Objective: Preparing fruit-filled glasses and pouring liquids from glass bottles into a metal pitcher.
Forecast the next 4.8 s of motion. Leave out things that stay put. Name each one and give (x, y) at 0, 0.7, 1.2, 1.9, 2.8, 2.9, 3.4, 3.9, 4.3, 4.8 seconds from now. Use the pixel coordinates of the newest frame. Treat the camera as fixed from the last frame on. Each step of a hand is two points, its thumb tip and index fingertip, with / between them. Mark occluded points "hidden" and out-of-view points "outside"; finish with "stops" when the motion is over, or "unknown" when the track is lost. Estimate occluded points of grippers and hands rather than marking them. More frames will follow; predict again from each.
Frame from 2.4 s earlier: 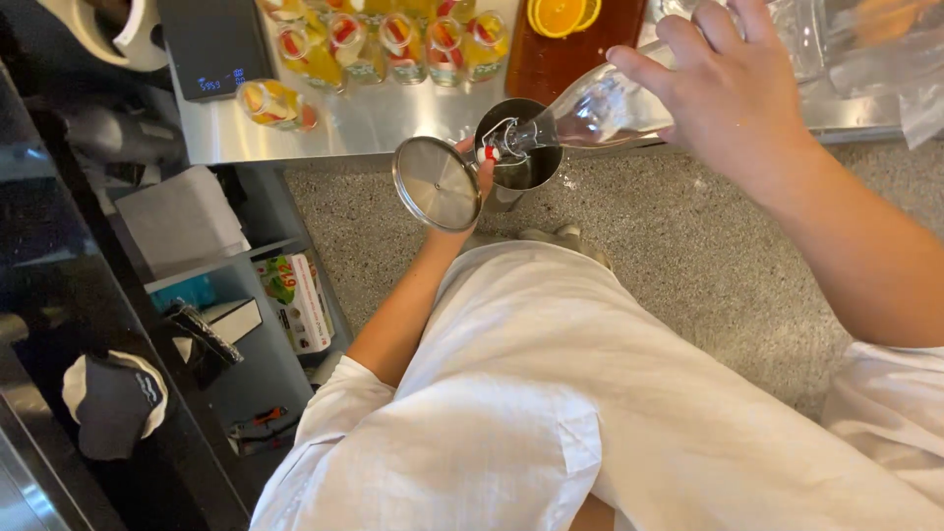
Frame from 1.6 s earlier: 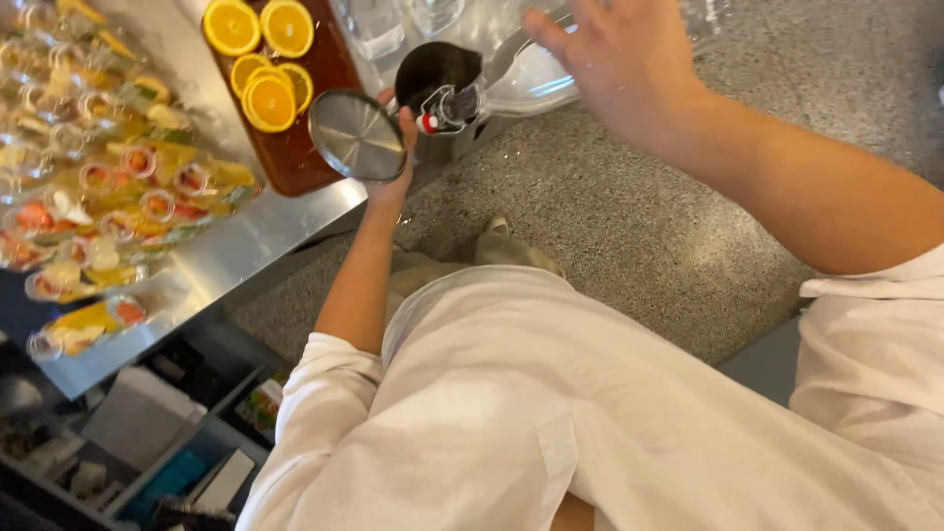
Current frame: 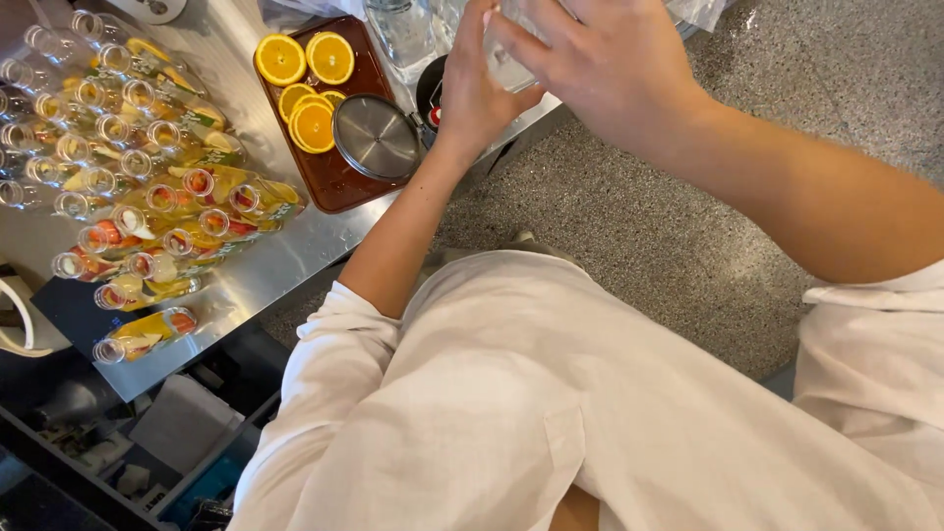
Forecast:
square glass swing-top bottle: (519, 44) (562, 21) (625, 17) (637, 32) (651, 23) stops
left hand: (548, 83)/outside (550, 85)/outside (502, 133)/(479, 61) (497, 119)/(499, 56) (499, 97)/(501, 70) stops

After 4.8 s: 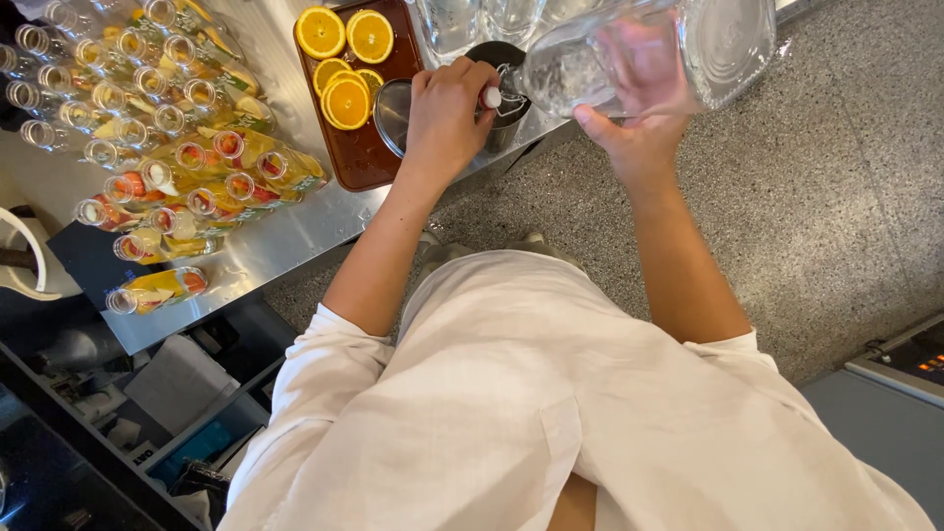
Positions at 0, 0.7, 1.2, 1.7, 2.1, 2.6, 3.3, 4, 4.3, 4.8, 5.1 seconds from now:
square glass swing-top bottle: (645, 59) (646, 59) (647, 60) (646, 58) (650, 58) (656, 58) (668, 84) (567, 128) (565, 123) (591, 81) (585, 76)
left hand: (488, 113)/(492, 86) (490, 113)/(492, 85) (492, 114)/(495, 86) (492, 112)/(495, 85) (493, 112)/(496, 84) (493, 111)/(496, 81) (498, 103)/(510, 71) (541, 162)/(537, 78) (580, 168)/(553, 73) (615, 91)/(588, 32) (620, 93)/(588, 23)
right hand: (582, 107)/(647, 20) (581, 106)/(645, 15) (580, 109)/(639, 20) (578, 109)/(635, 27) (585, 107)/(660, 14) (586, 111)/(678, 20) (646, 109)/(694, 73) (624, 138)/(561, 124) (604, 117)/(545, 103) (619, 93)/(554, 121) (623, 84)/(571, 135)

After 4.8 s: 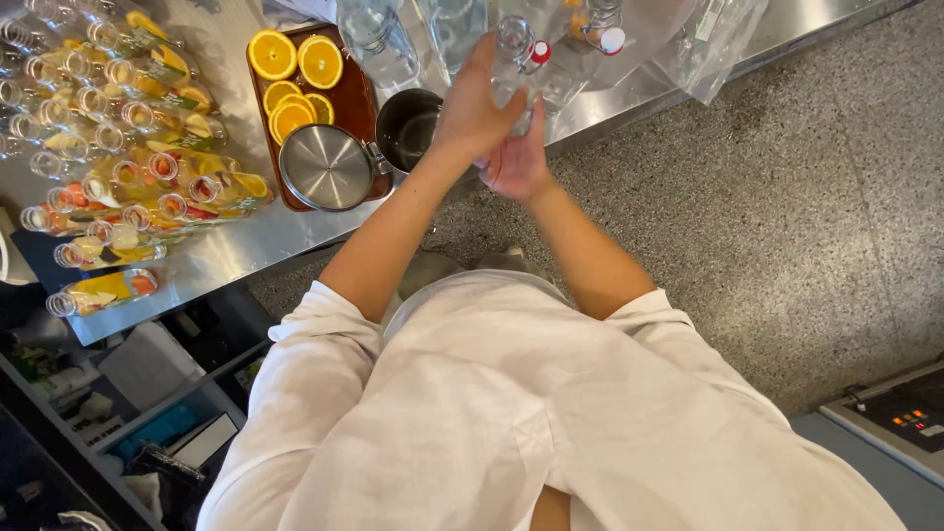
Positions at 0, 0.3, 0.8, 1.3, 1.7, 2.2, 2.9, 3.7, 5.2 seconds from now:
square glass swing-top bottle: (510, 81) (509, 76) (506, 66) (505, 72) (513, 61) (529, 51) (534, 15) stops
clear glass swing-top bottle: (575, 56) (575, 56) (575, 56) (575, 56) (576, 51) (606, 46) (580, 7) stops
round glass swing-top water bottle: (378, 40) (378, 40) (378, 40) (378, 40) (378, 40) (378, 40) (378, 40) outside (519, 156)
left hand: (522, 93)/(495, 30) (519, 96)/(478, 21) (451, 184)/(440, 152) (537, 116)/(457, 80) (562, 89)/(475, 59) (572, 68)/(493, 43) (508, 182)/(499, 170) (194, 44)/(149, 0) (492, 221)/(470, 122)
right hand: (546, 96)/(477, 120) (548, 87)/(493, 136) (544, 97)/(532, 124) (563, 98)/(683, 29) (577, 84)/(688, 21) (582, 72)/(685, 10) (570, 115)/(583, 90) outside (558, 117)/(509, 20)

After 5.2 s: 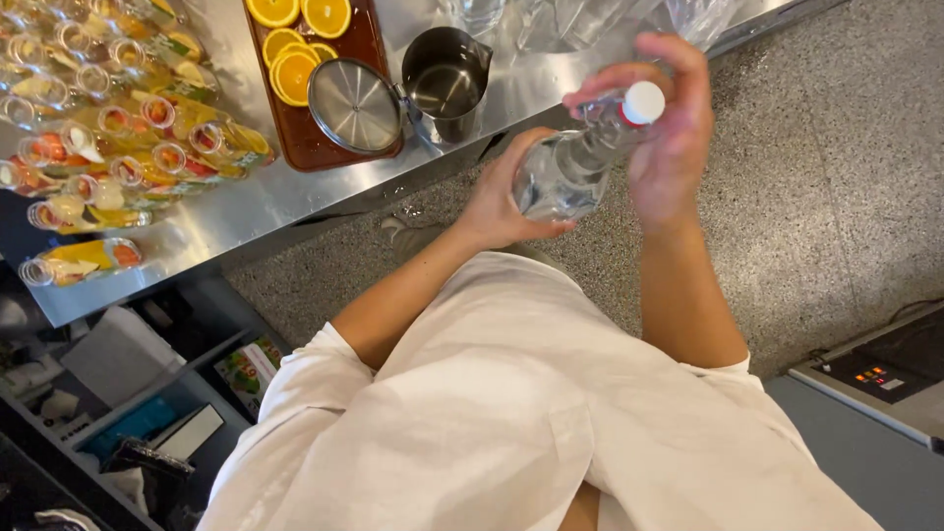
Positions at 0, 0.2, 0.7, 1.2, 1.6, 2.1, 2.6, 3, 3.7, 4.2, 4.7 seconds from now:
round glass swing-top water bottle: (572, 165) (586, 180) (561, 187) (575, 155) (596, 151) (622, 131) (634, 121) (639, 115) (637, 117) (633, 119) (625, 121)
left hand: (568, 226)/(553, 132) (586, 241)/(573, 153) (573, 245)/(556, 159) (593, 202)/(545, 112) (560, 128)/(537, 99) (520, 83)/(563, 98) (521, 80)/(564, 94) (523, 79)/(571, 89) stops
right hand: (718, 134)/(648, 43) (722, 124)/(653, 83) (671, 131)/(603, 77) (572, 212)/(604, 144) (597, 208)/(638, 128) (637, 185)/(672, 95) (652, 177)/(671, 82) (660, 171)/(671, 68) (660, 173)/(676, 75) (660, 174)/(674, 75) (654, 176)/(670, 81)

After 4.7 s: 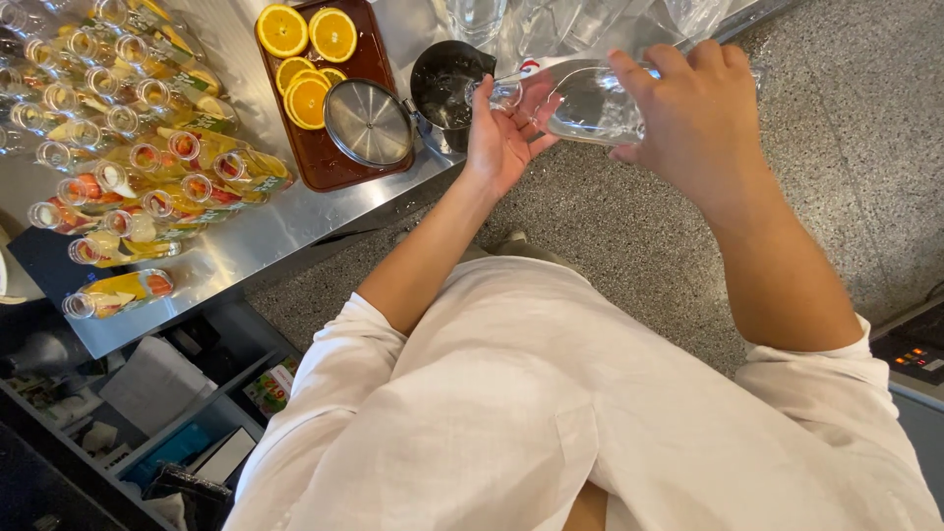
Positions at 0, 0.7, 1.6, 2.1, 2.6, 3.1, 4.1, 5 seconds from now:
metal pitcher with hinged lid: (450, 93) (450, 93) (450, 93) (450, 93) (450, 93) (516, 104) (486, 105) (480, 100)
round glass swing-top water bottle: (602, 102) (596, 117) (617, 47) (626, 39) (619, 45) (613, 45) (564, 40) (564, 40)
left hand: (485, 77)/(540, 83) (495, 84)/(526, 91) (633, 63)/outside (593, 130)/(587, 100) (477, 159)/(467, 165) (467, 162)/(449, 125) (497, 189)/(487, 154) (453, 262)/(459, 251)
right hand: (623, 158)/(622, 59) (605, 170)/(624, 80) (585, 90)/(630, 29) (585, 85)/(649, 23) (582, 90)/(644, 34) (562, 96)/(636, 49) (501, 207)/(499, 177) (492, 127)/(517, 88)

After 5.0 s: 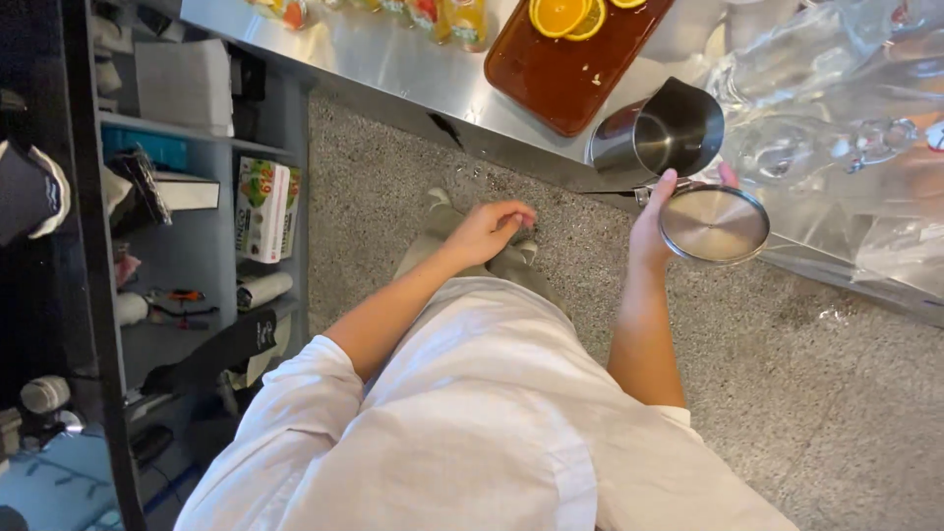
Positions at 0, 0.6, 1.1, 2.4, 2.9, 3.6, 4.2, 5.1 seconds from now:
metal pitcher with hinged lid: (661, 136) (583, 164) (377, 120) (347, 101) (351, 100) (353, 103) (377, 136) (254, 73)
small fruit-filled bottle: (280, 10) hidden hidden (400, 138) (402, 133) (406, 136) (375, 141) outside
left hand: (521, 221)/(532, 218) (375, 116)/(374, 95) unknown
right hand: (674, 173)/(722, 169) (658, 192)/(672, 179) (503, 145)/(510, 129) (463, 113)/(475, 100) (464, 115)/(480, 101) (467, 117)/(482, 102) (499, 150)/(507, 135) (386, 142)/(408, 129)

